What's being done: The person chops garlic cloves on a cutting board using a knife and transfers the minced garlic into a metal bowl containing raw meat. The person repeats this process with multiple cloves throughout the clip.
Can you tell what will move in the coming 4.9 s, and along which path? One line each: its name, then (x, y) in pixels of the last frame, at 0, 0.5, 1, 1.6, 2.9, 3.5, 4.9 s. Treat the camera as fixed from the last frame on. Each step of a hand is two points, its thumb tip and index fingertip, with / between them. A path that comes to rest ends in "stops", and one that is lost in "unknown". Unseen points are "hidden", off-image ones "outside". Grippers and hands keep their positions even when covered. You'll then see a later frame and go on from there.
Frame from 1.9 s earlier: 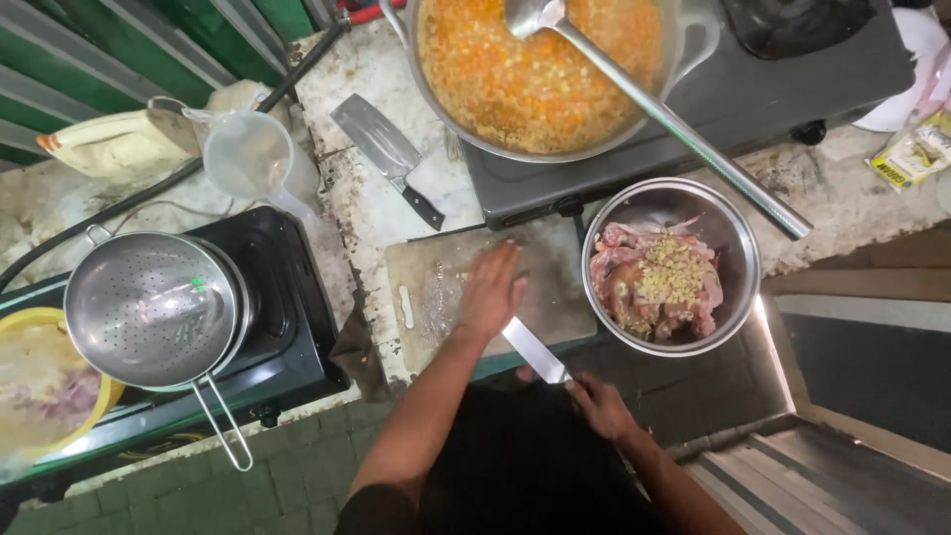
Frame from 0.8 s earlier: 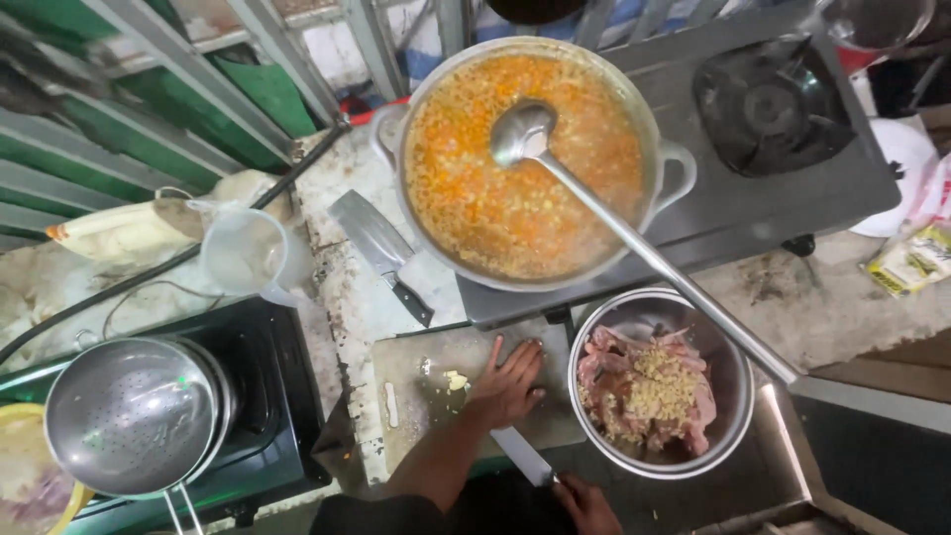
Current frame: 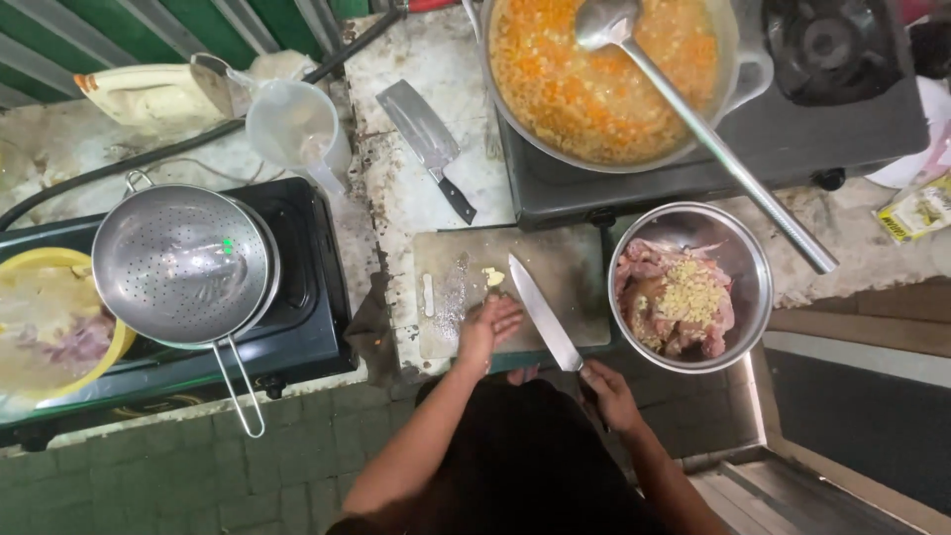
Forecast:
pointed chef's knife: (550, 322) (550, 326) (565, 324) (540, 325) (517, 301) (504, 290) (499, 285)
crushed garlic: (493, 276) (493, 276) (494, 276) (496, 278) (509, 311) hidden hidden
left hand: (493, 291)/(510, 296) (500, 295)/(500, 286) (497, 290)/(490, 271) (485, 287)/(496, 266) (511, 317)/(511, 313) stops
right hand: (582, 371)/(571, 376) (579, 373)/(577, 392) (587, 378)/(579, 384) (558, 379)/(560, 373) (543, 360)/(539, 328) (517, 362)/(518, 318) (518, 361)/(523, 304)

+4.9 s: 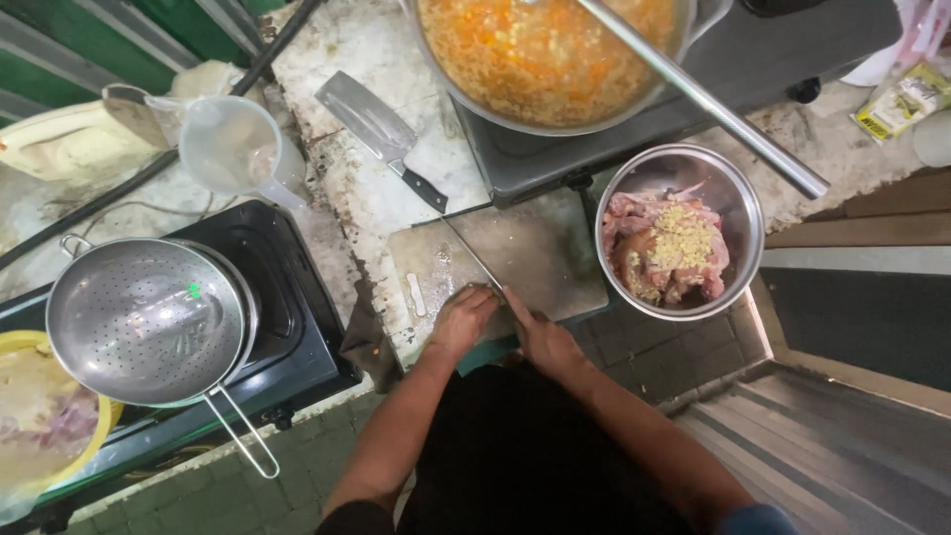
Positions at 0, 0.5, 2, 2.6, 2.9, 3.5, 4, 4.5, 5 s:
pointed chef's knife: (484, 272) (485, 272) (505, 291) (495, 293) (497, 292) (497, 290) (488, 280) (493, 285) (492, 289)
left hand: (498, 304)/(501, 301) (500, 305)/(501, 302) (584, 431)/(535, 386) (412, 122)/(399, 105) (408, 94)/(401, 77) unknown
right hand: (519, 344)/(512, 288) (516, 341)/(508, 290) (524, 334)/(518, 298) (517, 336)/(501, 310) (515, 345)/(516, 306) (513, 343)/(516, 306) (522, 336)/(521, 304) (523, 340)/(532, 333) (517, 347)/(527, 341)

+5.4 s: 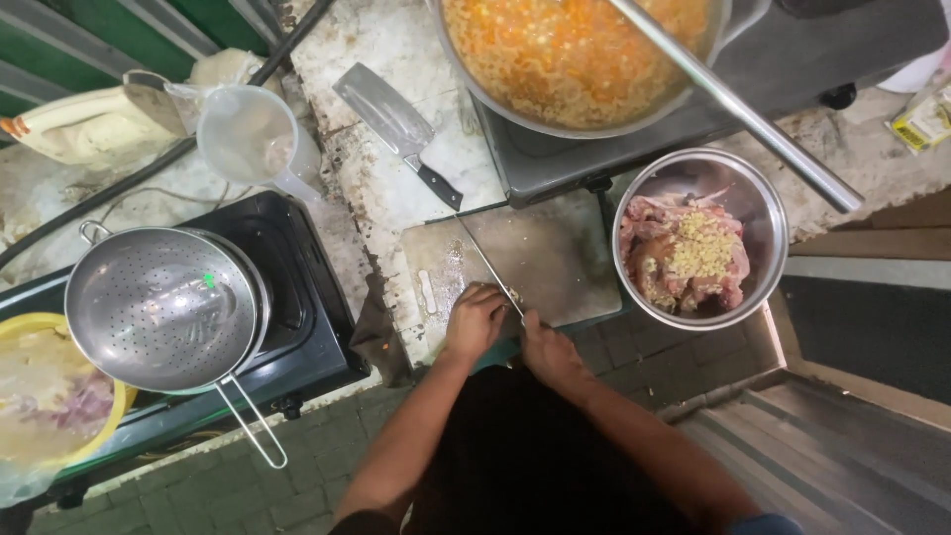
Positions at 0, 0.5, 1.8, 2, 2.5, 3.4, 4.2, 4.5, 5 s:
pointed chef's knife: (496, 276) (498, 278) (509, 295) (505, 291) (507, 296) (504, 295) (499, 294) (497, 289) (488, 283)
right hand: (525, 312)/(530, 336) (523, 308)/(531, 339) (535, 356)/(545, 338) (532, 357)/(539, 338) (531, 361)/(544, 336) (531, 355)/(536, 333) (520, 357)/(530, 334) (518, 352)/(526, 333) (504, 332)/(520, 333)

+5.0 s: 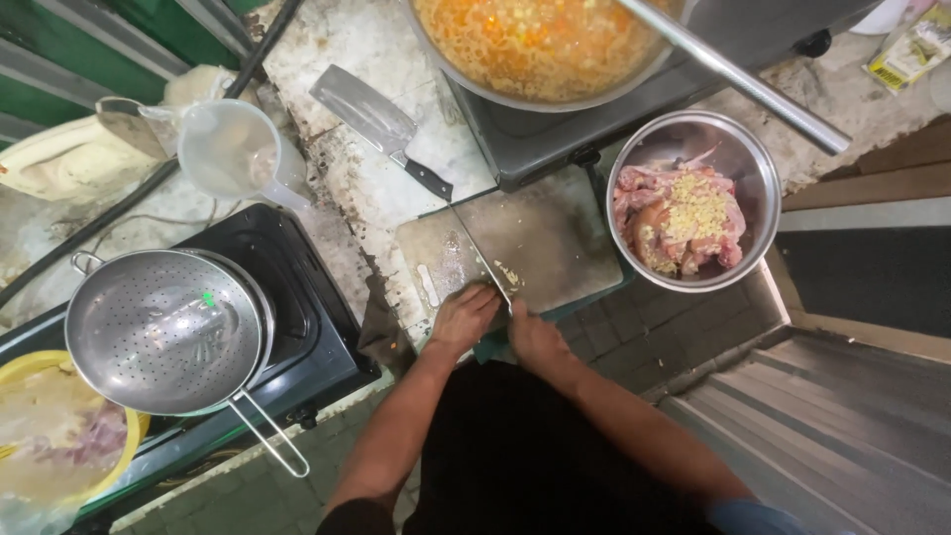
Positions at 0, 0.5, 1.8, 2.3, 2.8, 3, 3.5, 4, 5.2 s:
pointed chef's knife: (487, 269) (486, 271) (536, 266) (498, 274) (496, 276) (492, 271) (490, 269) (502, 271) (486, 269)
left hand: (499, 300)/(500, 301) (494, 302)/(491, 303) (501, 291)/(507, 263) (509, 299)/(506, 285) (505, 298)/(505, 297) (505, 298)/(501, 301) (503, 302)/(500, 306) (501, 299)/(501, 289) (498, 302)/(494, 304)
right hand: (510, 315)/(526, 315) (510, 335)/(519, 319) (558, 316)/(571, 315) (530, 323)/(542, 319) (531, 328)/(537, 319) (529, 328)/(533, 309) (520, 326)/(528, 312) (531, 326)/(542, 317) (514, 336)/(521, 311)

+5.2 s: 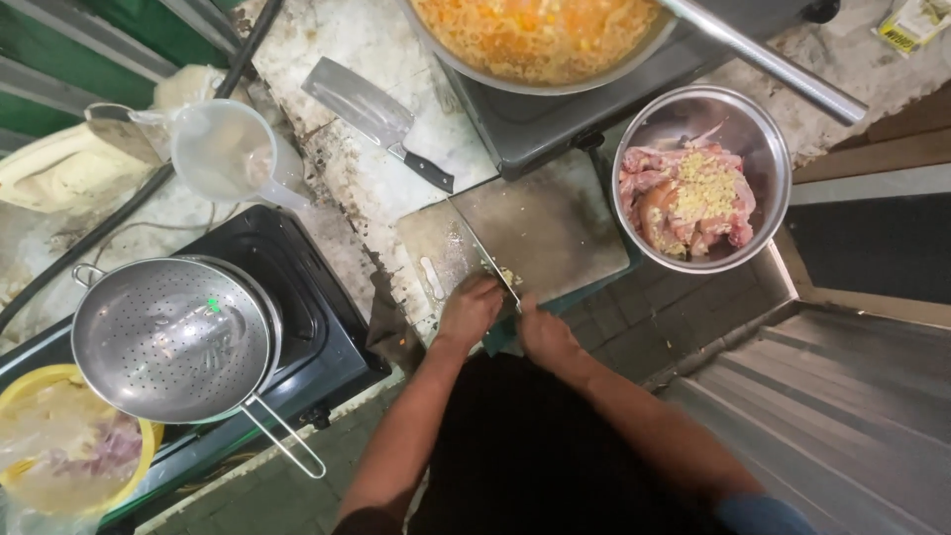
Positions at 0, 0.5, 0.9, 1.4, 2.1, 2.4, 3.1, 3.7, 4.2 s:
pointed chef's knife: (490, 259) (492, 255) (492, 255) (490, 259) (497, 262) (528, 280) (578, 280) (495, 279) (670, 296)
crushed garlic: (505, 275) (503, 277) (503, 281) (507, 276) hidden hidden (518, 271) (602, 228) (684, 186)
left hand: (504, 292)/(501, 294) (500, 292)/(502, 286) (495, 281)/(498, 273) (499, 288)/(497, 289) (524, 292)/(542, 278) (548, 289)/(559, 279) (509, 263)/(499, 242) (513, 251)/(486, 233) (710, 175)/(709, 150)
right hand: (521, 325)/(528, 300) (520, 297)/(529, 293) (528, 299)/(529, 283) (521, 315)/(526, 294) (532, 326)/(547, 312) (569, 345)/(583, 328) (617, 327)/(607, 338) (529, 337)/(517, 340) (685, 379)/(686, 360)

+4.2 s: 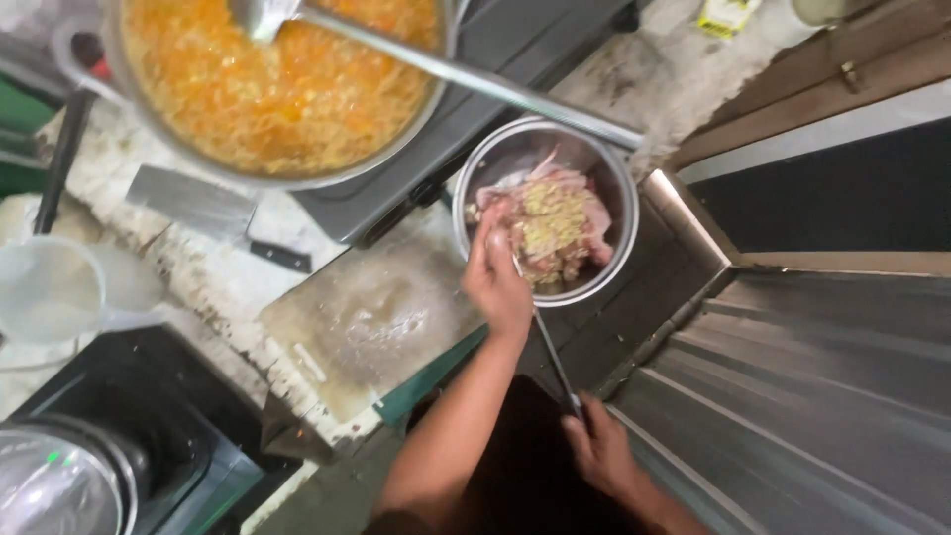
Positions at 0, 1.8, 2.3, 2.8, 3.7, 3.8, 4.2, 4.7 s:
pointed chef's knife: (544, 334) hidden hidden hidden (222, 476) (218, 479) (216, 486) (256, 447)
left hand: (498, 236)/(495, 210) outside outside outside outside outside outside outside

